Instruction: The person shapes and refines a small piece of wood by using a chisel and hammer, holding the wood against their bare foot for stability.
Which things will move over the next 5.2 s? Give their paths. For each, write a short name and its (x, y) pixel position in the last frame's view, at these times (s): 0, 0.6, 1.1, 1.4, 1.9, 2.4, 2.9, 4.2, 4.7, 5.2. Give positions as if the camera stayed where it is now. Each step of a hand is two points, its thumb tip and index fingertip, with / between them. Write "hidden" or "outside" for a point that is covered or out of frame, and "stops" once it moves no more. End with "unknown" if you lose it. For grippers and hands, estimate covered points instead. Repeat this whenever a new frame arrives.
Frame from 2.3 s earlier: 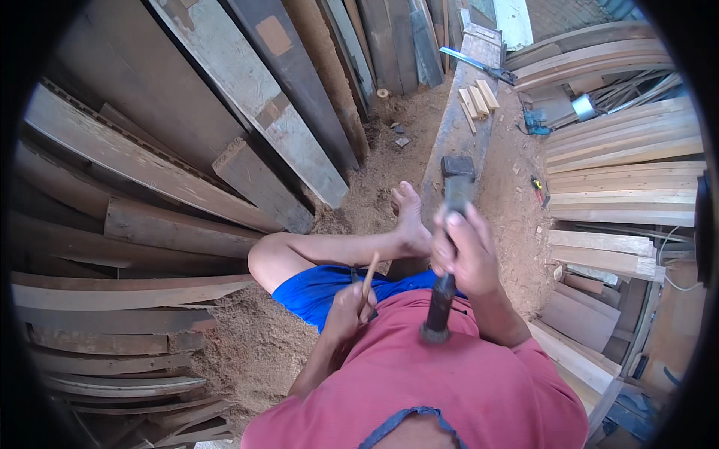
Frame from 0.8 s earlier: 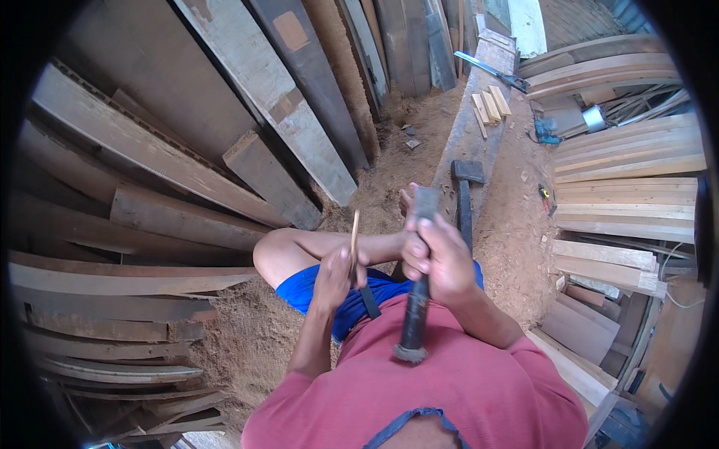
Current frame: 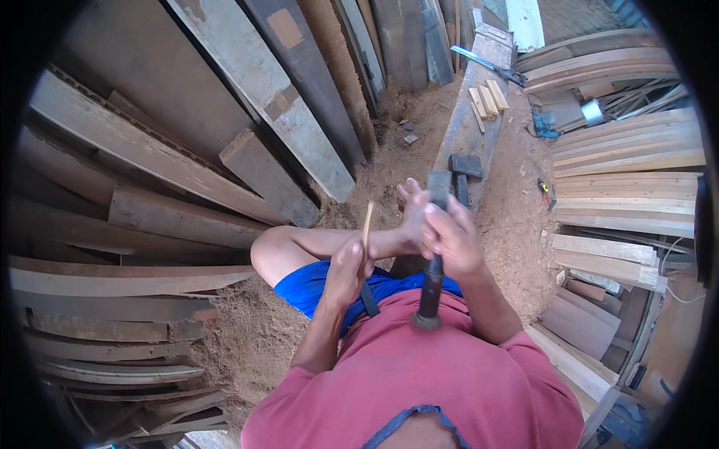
wide chisel with dark handle: (434, 256) (403, 244) (377, 289) (430, 277) (406, 283) (382, 266) (414, 284) (388, 291) (418, 246) (398, 254)
thin wooden stick: (366, 233) (368, 206) (371, 186) (365, 253) (379, 243) (349, 184) (377, 255) (379, 207) (381, 234) (372, 200)
left hand: (354, 242)/(373, 253) (353, 216)/(376, 229) (349, 203)/(361, 219) (355, 265)/(365, 283) (361, 256)/(362, 262) (332, 192)/(358, 204) (358, 266)/(362, 280) (359, 231)/(371, 242) (363, 236)/(380, 261) (356, 209)/(375, 219)
right hand: (434, 205)/(424, 204) (417, 193)/(403, 186) (366, 241)/(357, 248) (440, 231)/(429, 232) (413, 231)/(403, 237) (380, 208)/(363, 212) (426, 228)/(410, 241) (379, 244)/(370, 249) (402, 208)/(387, 206) (407, 198)/(396, 199)

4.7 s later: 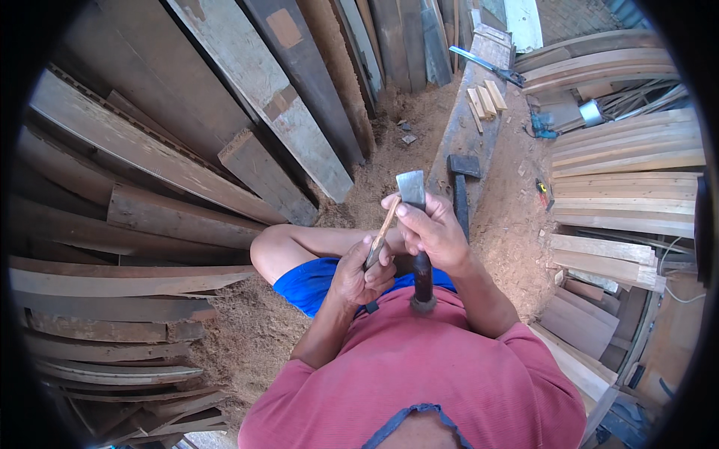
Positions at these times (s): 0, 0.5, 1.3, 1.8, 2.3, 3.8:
wide chisel with dark handle: (419, 245) (399, 253) (425, 256) (406, 254) (368, 291) (385, 268)
thin wooden stick: (382, 232) (373, 199) (366, 241) (370, 218) (360, 183) (356, 207)
left hand: (364, 234)/(381, 259) (357, 207)/(376, 217) (350, 248)/(370, 265) (353, 226)/(375, 243) (339, 198)/(359, 213) (346, 214)/(362, 221)
right hand: (403, 207)/(388, 204) (408, 197)/(397, 198) (416, 210)/(404, 207) (406, 214)/(395, 206) (354, 242)/(344, 246) (383, 210)/(372, 214)

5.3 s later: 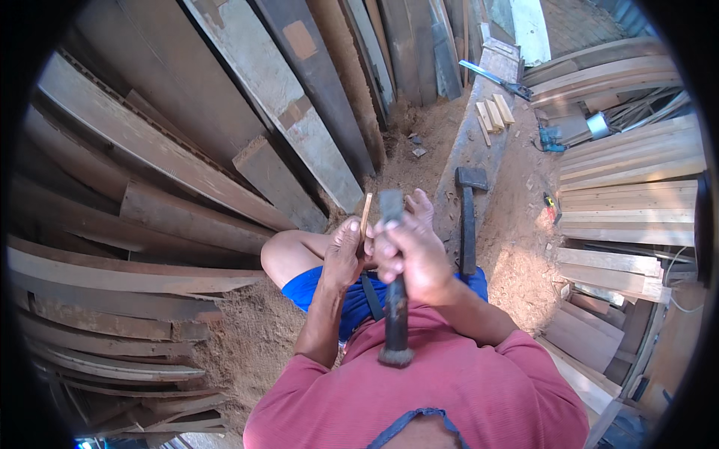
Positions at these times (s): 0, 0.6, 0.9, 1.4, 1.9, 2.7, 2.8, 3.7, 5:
wide chisel with dark handle: (395, 278) (436, 266) (420, 251) (409, 253) (393, 291) (393, 294) (399, 293) (402, 261) (420, 252)
thin wooden stick: (364, 222) (367, 265) (390, 240) (380, 229) (382, 213) (382, 216) (379, 235) (376, 227) (388, 238)
left hand: (351, 223)/(369, 234) (361, 264)/(371, 277) (386, 252)/(389, 249) (371, 232)/(381, 236) (362, 239)/(378, 250) (367, 240)/(379, 250) (374, 256)/(377, 268) (366, 228)/(382, 241) (378, 245)/(392, 258)
right hand: (390, 225)/(383, 230) (437, 222)/(426, 226) (404, 220)/(402, 221) (415, 204)/(405, 204) (389, 244)/(380, 249) (384, 250)/(375, 255) (393, 253)/(381, 256) (410, 210)/(399, 207) (409, 215)/(404, 215)

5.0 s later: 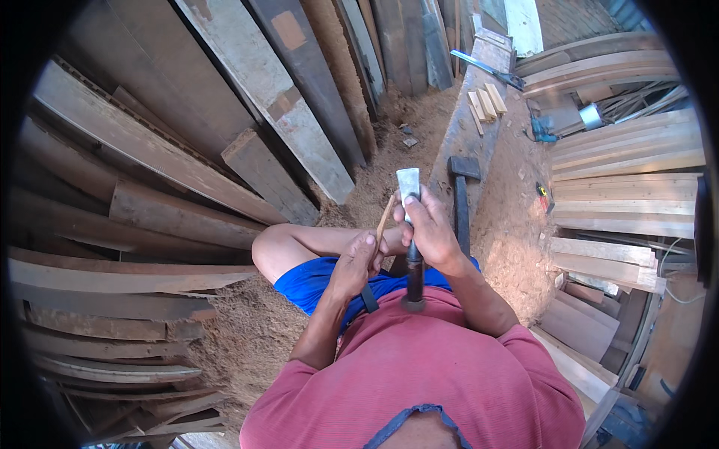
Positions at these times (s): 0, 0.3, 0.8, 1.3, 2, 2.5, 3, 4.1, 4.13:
wide chisel with dark handle: (413, 241) (389, 266) (435, 274) (391, 285) (401, 256) (380, 286) (414, 244) (437, 266) (432, 260)
thin wooden stick: (381, 228) (370, 203) (374, 267) (378, 205) (365, 196) (369, 193) (380, 246) (358, 252) (356, 247)
left hand: (371, 235)/(385, 248) (356, 210)/(373, 221) (359, 268)/(368, 288) (354, 224)/(372, 240) (351, 202)/(372, 214) (350, 213)/(368, 222) (368, 238)/(387, 260) (344, 261)/(358, 277) (346, 255)/(362, 271)
right hand: (401, 204)/(397, 204) (385, 214)/(375, 214) (448, 224)/(433, 228) (386, 236)/(379, 243) (402, 209)/(389, 210) (368, 248)/(359, 260) (400, 214)/(393, 215) (440, 210)/(427, 214) (429, 208)/(416, 209)

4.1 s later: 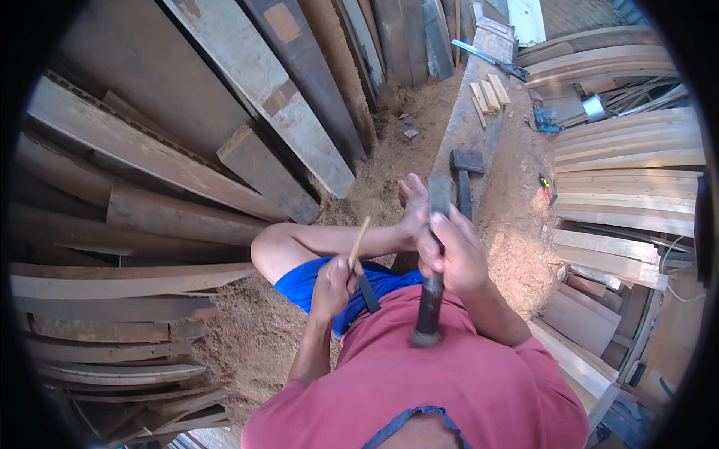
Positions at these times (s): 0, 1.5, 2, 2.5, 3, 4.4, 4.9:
wide chisel with dark handle: (434, 265) (383, 291) (446, 275) (380, 288) (417, 273) (403, 256) (407, 285)
thin wooden stick: (356, 248) (371, 194) (367, 266) (372, 187) (371, 231) (373, 212) (380, 242)
left hand: (345, 256)/(362, 272) (352, 220)/(368, 228) (358, 268)/(372, 286) (348, 201)/(368, 209) (355, 243)/(367, 259) (365, 220)/(378, 229) (369, 252)/(378, 260)
right hand: (430, 211)/(417, 211) (373, 239)/(362, 249) (456, 221)/(444, 223) (367, 240)/(359, 245) (421, 217)/(411, 221) (408, 199)/(395, 198) (407, 238)/(396, 244)

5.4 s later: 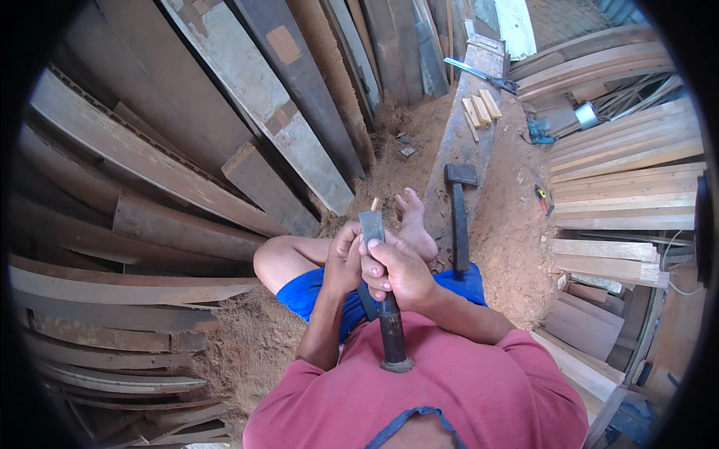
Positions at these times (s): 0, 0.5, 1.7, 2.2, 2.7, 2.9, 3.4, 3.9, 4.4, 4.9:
wide chisel with dark handle: (384, 292) (425, 263) (381, 293) (424, 288) (387, 299) (394, 298) (422, 245) (407, 260) (402, 290) (392, 292)
thin wooden stick: (373, 209) (372, 248) (377, 198) (384, 276) (379, 204) (386, 208) (394, 234) (379, 214) (382, 239) (384, 211)
left hand: (365, 236)/(375, 234) (372, 258)/(372, 258) (358, 208)/(375, 222) (370, 270)/(380, 288) (361, 220)/(373, 236) (367, 237)/(377, 256) (381, 246)/(391, 256) (368, 226)/(385, 240) (361, 245)/(374, 261) (360, 240)/(373, 253)
right hand: (374, 240)/(366, 247) (417, 221)/(413, 222) (373, 244)/(363, 250) (428, 237)/(415, 244) (375, 250)/(366, 260) (396, 248)/(386, 259) (408, 208)/(408, 207) (407, 209)/(398, 208) (399, 240)/(390, 247) (383, 242)/(373, 250)

